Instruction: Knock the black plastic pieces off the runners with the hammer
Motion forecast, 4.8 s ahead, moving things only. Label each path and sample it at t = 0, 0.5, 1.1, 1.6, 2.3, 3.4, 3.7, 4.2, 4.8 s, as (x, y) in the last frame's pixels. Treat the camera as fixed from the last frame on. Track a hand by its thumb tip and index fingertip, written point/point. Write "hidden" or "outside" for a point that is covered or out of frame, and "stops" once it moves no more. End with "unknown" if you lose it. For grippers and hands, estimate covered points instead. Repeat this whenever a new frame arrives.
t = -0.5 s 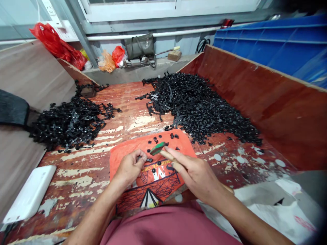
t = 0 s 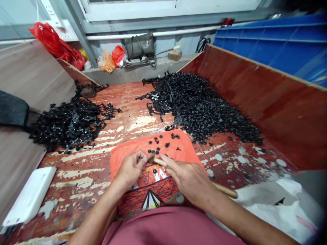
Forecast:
green-headed hammer with wooden handle: (163, 163) (178, 154) (176, 160) (168, 162) (165, 161) (177, 157) (175, 157) (158, 159) (154, 159)
black plastic runner: (139, 159) (143, 159) (140, 159) (140, 160) (139, 159) (129, 167) (127, 170) (133, 178) (98, 174)
left hand: (148, 157)/(146, 162) (149, 156)/(144, 160) (150, 157)/(147, 161) (149, 159)/(146, 163) (148, 158)/(146, 162) (140, 158)/(136, 162) (138, 161)/(134, 165) (144, 164)/(141, 169) (109, 169)/(106, 173)
right hand: (170, 167)/(161, 152) (180, 159)/(171, 144) (179, 163)/(170, 150) (172, 167)/(164, 153) (172, 166)/(163, 151) (179, 160)/(169, 148) (177, 162)/(167, 150) (152, 169)/(150, 166) (153, 164)/(155, 168)

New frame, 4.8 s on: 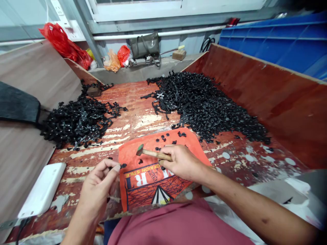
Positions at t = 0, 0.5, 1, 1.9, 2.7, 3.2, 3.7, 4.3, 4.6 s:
green-headed hammer with wooden handle: (162, 156) (154, 155) (153, 161) (142, 150) (176, 151) (148, 154) (178, 150) (182, 157) (181, 155)
black plastic runner: (110, 170) (105, 183) (107, 180) (92, 195) (137, 160) (114, 179) (130, 170) (134, 155) (130, 155)
left hand: (120, 165)/(117, 169) (114, 168)/(111, 172) (116, 170)/(114, 174) (99, 179)/(97, 182) (146, 156)/(141, 161) (120, 167)/(115, 171) (139, 156)/(135, 159) (147, 152)/(142, 157) (140, 150)/(135, 154)
right hand: (162, 161)/(164, 165) (154, 156)/(153, 158) (154, 160)/(155, 163) (145, 152)/(144, 153) (172, 155)/(170, 155) (151, 154)/(150, 155) (178, 154)/(170, 147) (182, 159)/(173, 150) (180, 158)/(173, 153)

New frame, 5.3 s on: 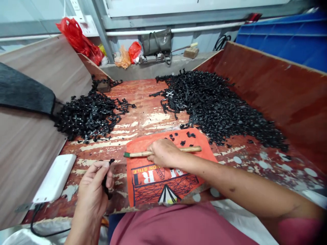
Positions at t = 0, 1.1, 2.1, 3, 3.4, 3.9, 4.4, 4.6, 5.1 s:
green-headed hammer with wooden handle: (150, 153) (174, 155) (175, 153) (168, 158) (171, 148) (165, 157) (175, 144) (173, 146) (182, 139)
black plastic runner: (105, 180) (139, 158) (139, 157) (138, 156) (139, 157) (138, 157) (143, 160) (150, 166) (143, 155)
left hand: (112, 164)/(108, 165) (149, 155)/(145, 160) (148, 154)/(145, 159) (148, 155)/(147, 155) (148, 154)/(145, 158) (147, 154)/(145, 158) (145, 152)/(141, 150) (155, 154)/(151, 152) (145, 146)/(145, 152)
right hand: (150, 156)/(151, 156) (178, 158)/(166, 149) (177, 155)/(166, 146) (171, 161)/(162, 153) (176, 157)/(164, 142) (170, 160)/(159, 148) (173, 151)/(165, 144) (170, 151)/(169, 152) (177, 149)/(174, 147)

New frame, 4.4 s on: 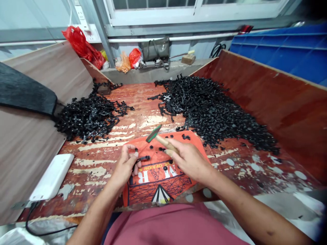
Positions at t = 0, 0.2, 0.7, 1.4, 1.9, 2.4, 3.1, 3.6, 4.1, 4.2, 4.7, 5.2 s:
green-headed hammer with wooden handle: (169, 145) (166, 147) (175, 141) (178, 147) (180, 147) (152, 145) (153, 148) (153, 143) (155, 154) (156, 155) (164, 151) (156, 193)
black plastic runner: (138, 161) (144, 166) (137, 156) (142, 152) (135, 151) (120, 165) (129, 169) (134, 177) (135, 182) (133, 185) (131, 165) (125, 152)
left hand: (140, 153)/(137, 151) (149, 154)/(146, 152) (141, 147)/(141, 153) (149, 146)/(145, 156) (142, 142)/(139, 150) (122, 159)/(122, 166) (132, 159)/(131, 169) (136, 159)/(135, 151) (146, 160)/(150, 158) (146, 161)/(149, 159) (134, 150)/(135, 145) (153, 200)/(149, 205)
right hand: (166, 152)/(159, 145) (163, 151)/(162, 153) (169, 149)/(167, 148) (179, 149)/(173, 152) (177, 151)/(175, 151) (152, 148)/(151, 149) (151, 152)/(149, 151) (149, 147)/(153, 150) (148, 159)/(154, 163) (148, 161)/(153, 164) (161, 156)/(165, 161) (159, 191)/(150, 201)

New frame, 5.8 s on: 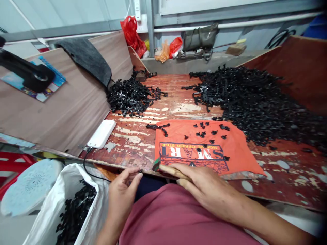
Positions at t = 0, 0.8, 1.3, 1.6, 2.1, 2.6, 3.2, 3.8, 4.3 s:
green-headed hammer with wooden handle: (176, 173) (150, 168) (147, 163) (147, 163) (148, 165) stops
small black plastic piece: (141, 171) (135, 170) (135, 168) (135, 169) stops
left hand: (142, 174)/(140, 169) (139, 171)/(136, 170) (136, 172)/(135, 168) (137, 171)/(136, 168) (136, 172)/(135, 168) (137, 173)/(135, 170) (136, 170)/(133, 171) (137, 172)/(133, 173) (135, 173)/(133, 172)
right hand: (178, 180)/(166, 173) (159, 175)/(144, 163) (155, 168)/(142, 156) (156, 170)/(142, 156) (157, 171)/(142, 158) (156, 172)/(142, 159) (157, 174)/(143, 160) (154, 170)/(140, 157) (155, 171)/(142, 159)

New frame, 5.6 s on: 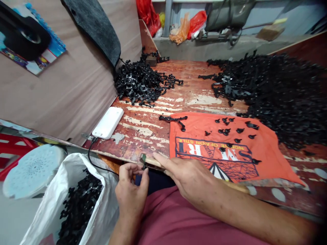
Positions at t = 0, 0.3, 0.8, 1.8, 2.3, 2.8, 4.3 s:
green-headed hammer with wooden handle: (157, 163) (159, 162) (159, 160) (162, 159) (187, 158) (228, 173) (231, 149)
small black plastic piece: (144, 167) (144, 168) (144, 168) (146, 168) (160, 176) hidden hidden
left hand: (146, 168)/(137, 167) (146, 169)/(137, 168) (147, 169)/(139, 167) (147, 168)/(139, 168) (163, 174)/(149, 168) (238, 180)/(209, 161) (182, 113)/(180, 116)
right hand: (175, 173)/(154, 155) (175, 171)/(155, 154) (173, 168)/(157, 152) (175, 170)/(157, 152) (187, 164)/(182, 168) (225, 176)/(226, 185) (214, 143)/(213, 147)

